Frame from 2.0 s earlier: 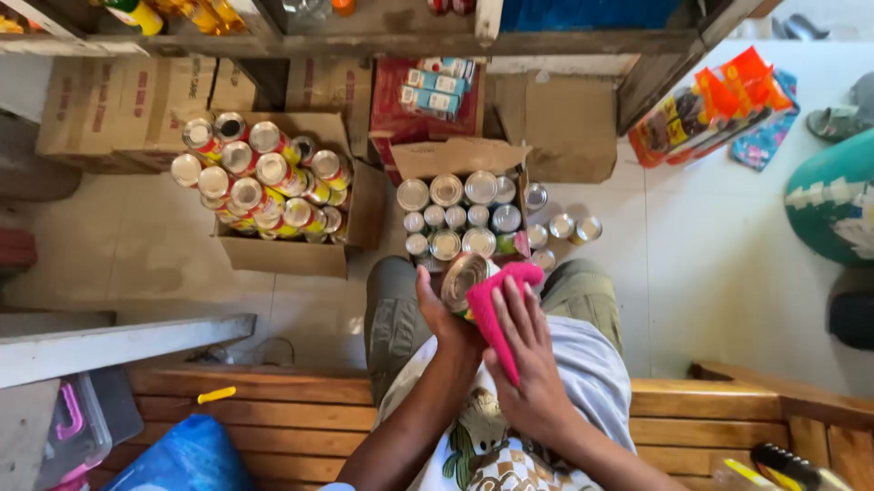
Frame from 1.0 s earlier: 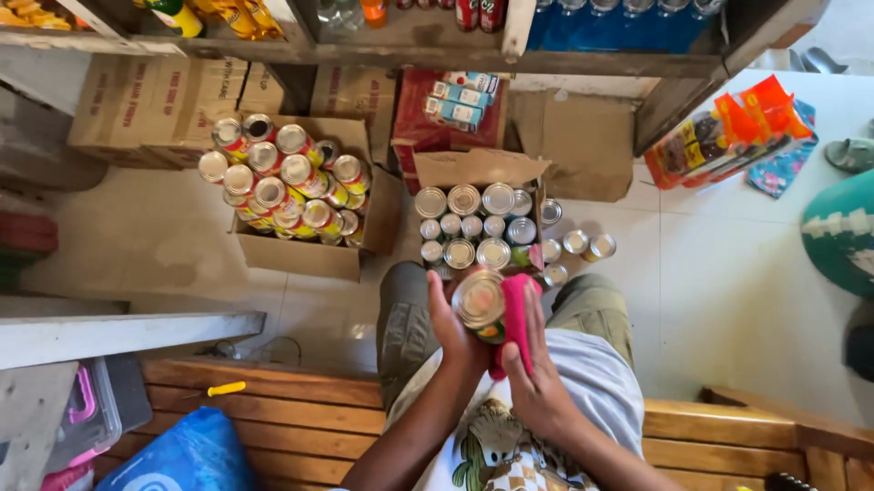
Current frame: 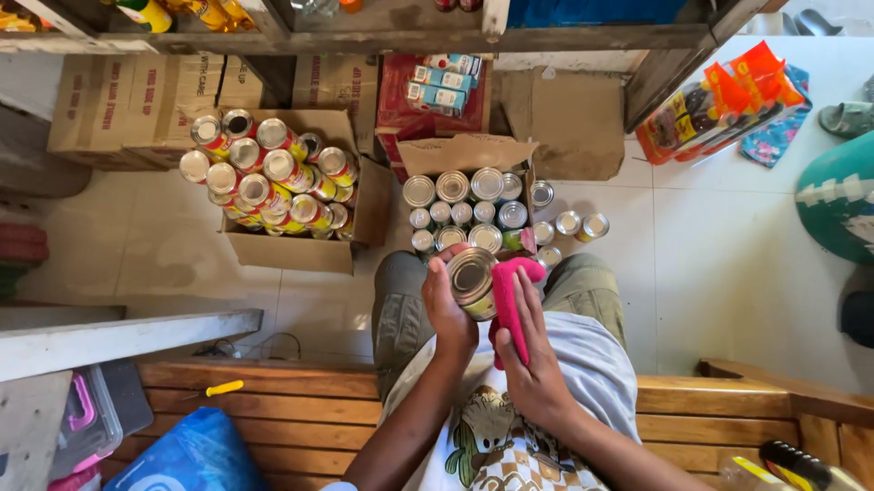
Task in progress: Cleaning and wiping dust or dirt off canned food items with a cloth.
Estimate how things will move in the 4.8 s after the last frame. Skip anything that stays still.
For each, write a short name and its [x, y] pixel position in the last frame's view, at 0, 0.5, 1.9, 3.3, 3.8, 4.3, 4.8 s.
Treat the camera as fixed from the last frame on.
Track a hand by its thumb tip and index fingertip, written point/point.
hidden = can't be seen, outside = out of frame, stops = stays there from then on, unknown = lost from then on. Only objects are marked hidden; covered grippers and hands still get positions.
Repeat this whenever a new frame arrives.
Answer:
pink cloth: [512, 306] [503, 308] [534, 293] [505, 295] [529, 287] [485, 297] [494, 284]
left hand: [429, 261]/[464, 247] [438, 265]/[471, 257] [429, 260]/[478, 250] [445, 264]/[478, 257] [416, 266]/[476, 250] [433, 253]/[466, 252] [438, 256]/[466, 248]
right hand: [497, 329]/[509, 274] [494, 345]/[492, 292] [530, 270]/[523, 279] [500, 330]/[500, 275] [540, 263]/[523, 263] [467, 331]/[468, 284] [486, 305]/[487, 261]

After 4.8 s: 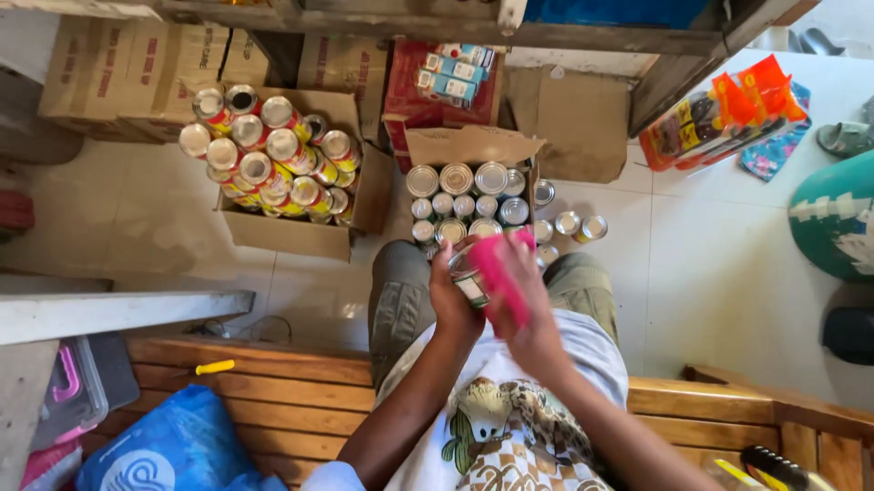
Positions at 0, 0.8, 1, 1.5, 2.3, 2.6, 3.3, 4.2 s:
short tin can with green label: [471, 276] [485, 272] [486, 274] [476, 271] [466, 257] [469, 268] [481, 278] [473, 261]
pink cloth: [501, 276] [536, 268] [523, 276] [510, 263] [480, 278] [498, 270] [515, 272] [490, 286]
right hand: [492, 296]/[495, 251] [557, 250]/[541, 241] [512, 282]/[515, 237] [499, 258]/[497, 235] [468, 314]/[467, 268] [485, 299]/[491, 250] [506, 251]/[494, 250] [481, 325]/[478, 279]

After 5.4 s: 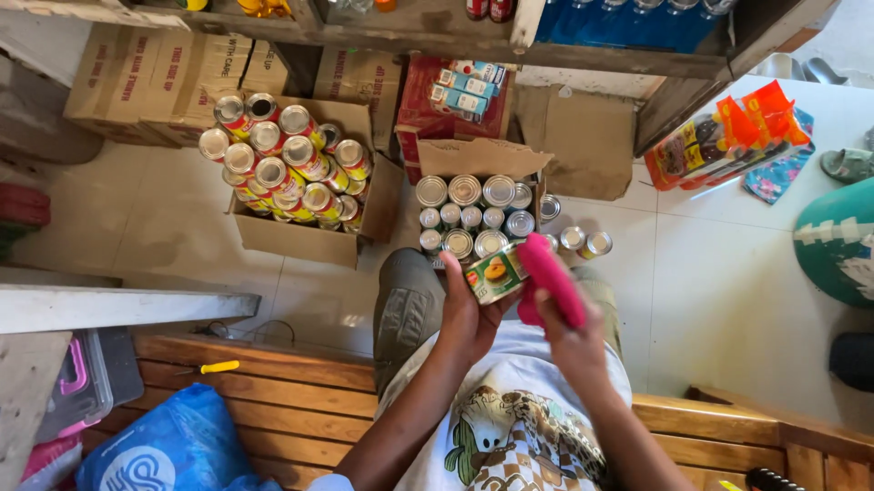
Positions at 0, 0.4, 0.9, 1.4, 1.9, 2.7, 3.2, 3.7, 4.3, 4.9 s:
short tin can with green label: [497, 273] [495, 304] [502, 297] [513, 280] [520, 303] [526, 297] [529, 298] [519, 296] [531, 311] [527, 314]
pink cloth: [549, 282] [573, 282] [540, 314] [523, 307] [546, 292] [536, 305] [539, 339] [544, 320] [570, 301] [542, 316]
left hand: [443, 256]/[500, 248] [525, 352]/[491, 260] [529, 336]/[496, 252] [521, 325]/[509, 253] [536, 338]/[520, 262] [545, 328]/[536, 259] [536, 323]/[526, 259] [530, 332]/[512, 254] [542, 342]/[530, 270] [540, 347]/[537, 274]
right hand: [535, 281]/[538, 291] [570, 297]/[574, 252] [533, 348]/[531, 300] [505, 342]/[490, 309] [544, 299]/[534, 270] [528, 311]/[515, 283] [538, 350]/[519, 316] [529, 331]/[526, 302] [572, 318]/[548, 284] [540, 319]/[519, 296]

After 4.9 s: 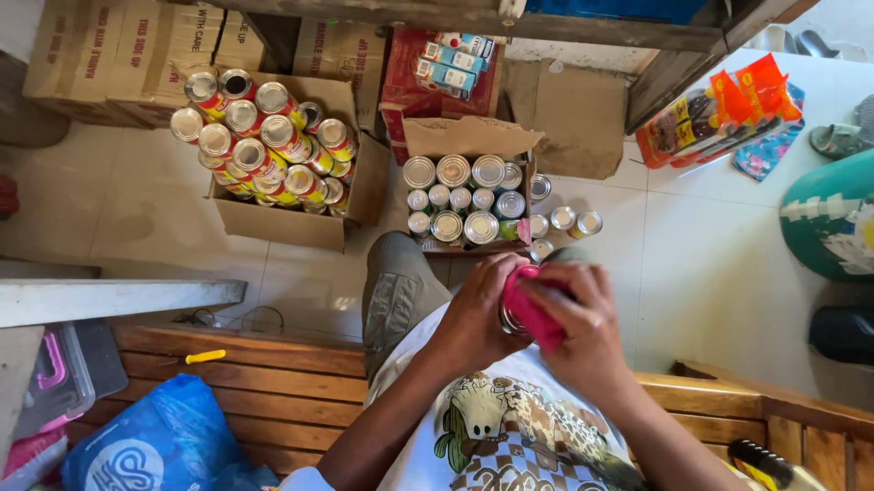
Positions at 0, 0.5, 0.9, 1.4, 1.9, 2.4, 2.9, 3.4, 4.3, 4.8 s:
short tin can with green label: [519, 301] [522, 303] [517, 298] [509, 294] [494, 293] [502, 296] [509, 301] [506, 299] [512, 301] [510, 293]
pink cloth: [534, 304] [537, 299] [559, 294] [547, 293] [567, 295] [531, 292] [529, 300] [523, 296] [538, 338] [542, 328]
left hand: [532, 334]/[529, 260] [540, 336]/[531, 259] [531, 329]/[521, 257] [526, 327]/[512, 256] [514, 327]/[492, 257] [528, 319]/[512, 256] [531, 329]/[521, 259] [525, 331]/[518, 255] [528, 336]/[511, 266] [528, 331]/[508, 255]
right hand: [532, 307]/[511, 285] [533, 312]/[521, 274] [564, 313]/[544, 272] [553, 304]/[530, 273] [571, 308]/[551, 273] [534, 302]/[519, 271] [532, 310]/[513, 281] [526, 305]/[503, 277] [544, 361]/[518, 319] [541, 344]/[525, 309]

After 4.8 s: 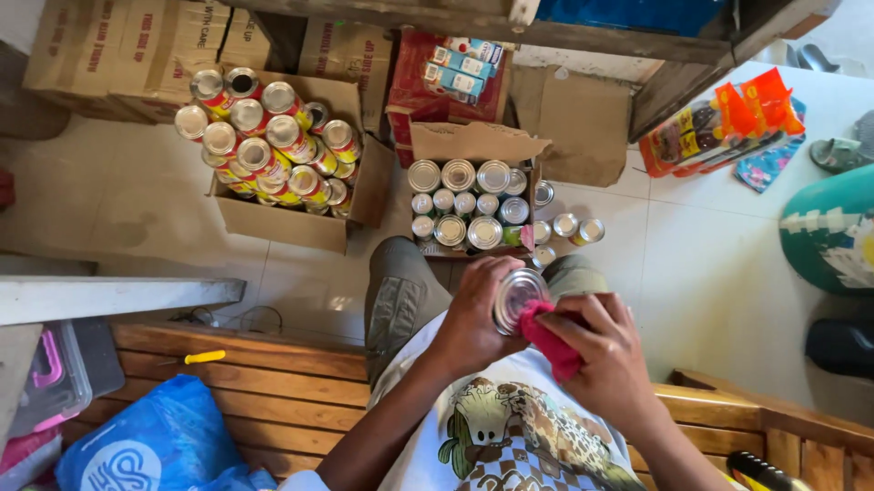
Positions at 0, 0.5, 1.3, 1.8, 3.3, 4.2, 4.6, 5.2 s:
short tin can with green label: [520, 301] [523, 310] [499, 274] [513, 284] [520, 291] [521, 284] [514, 281] [511, 274]
pink cloth: [552, 337] [576, 329] [571, 320] [520, 326] [527, 328] [523, 329] [524, 330] [519, 317]
left hand: [537, 340]/[520, 263] [542, 350]/[523, 273] [442, 258]/[525, 256] [471, 274]/[525, 297] [481, 278]/[522, 298] [484, 269]/[517, 298] [476, 265]/[520, 273] [472, 259]/[520, 281]
right hand: [550, 353]/[534, 318] [576, 344]/[564, 303] [564, 318]/[566, 285] [505, 325]/[506, 300] [514, 325]/[516, 301] [509, 335]/[514, 305] [520, 331]/[520, 310] [506, 324]/[512, 295]

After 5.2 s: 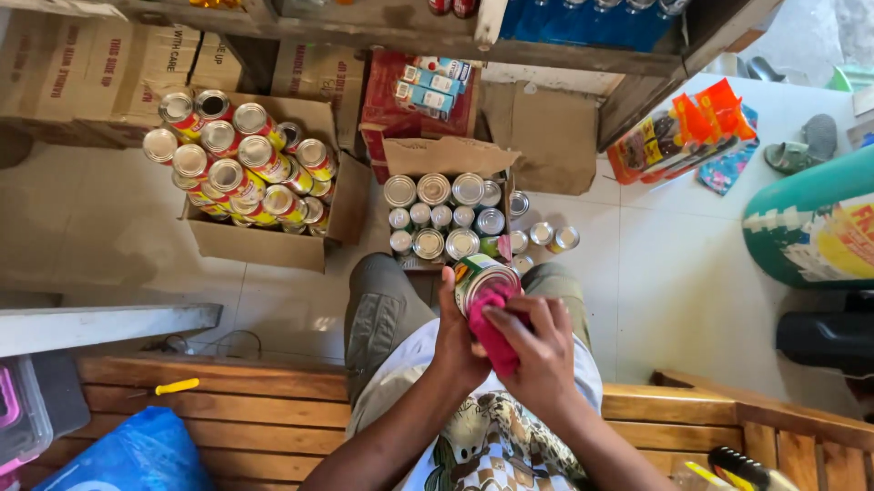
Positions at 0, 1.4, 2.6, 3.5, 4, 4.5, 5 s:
short tin can with green label: [485, 285] [491, 291] [485, 285] [488, 295] [496, 316] [496, 313] [486, 300]
pink cloth: [493, 327] [503, 311] [523, 312] [526, 311] [524, 326] [524, 320] [522, 314]
left hand: [445, 272]/[494, 291] [454, 267]/[493, 281] [447, 267]/[488, 270] [455, 282]/[485, 281] [468, 294]/[502, 313] [468, 293]/[500, 309] [457, 273]/[486, 291]
right hand: [481, 335]/[485, 305] [498, 311]/[490, 297] [513, 318]/[508, 296] [522, 320]/[522, 288] [522, 334]/[521, 305] [523, 337]/[525, 300] [527, 330]/[515, 298]

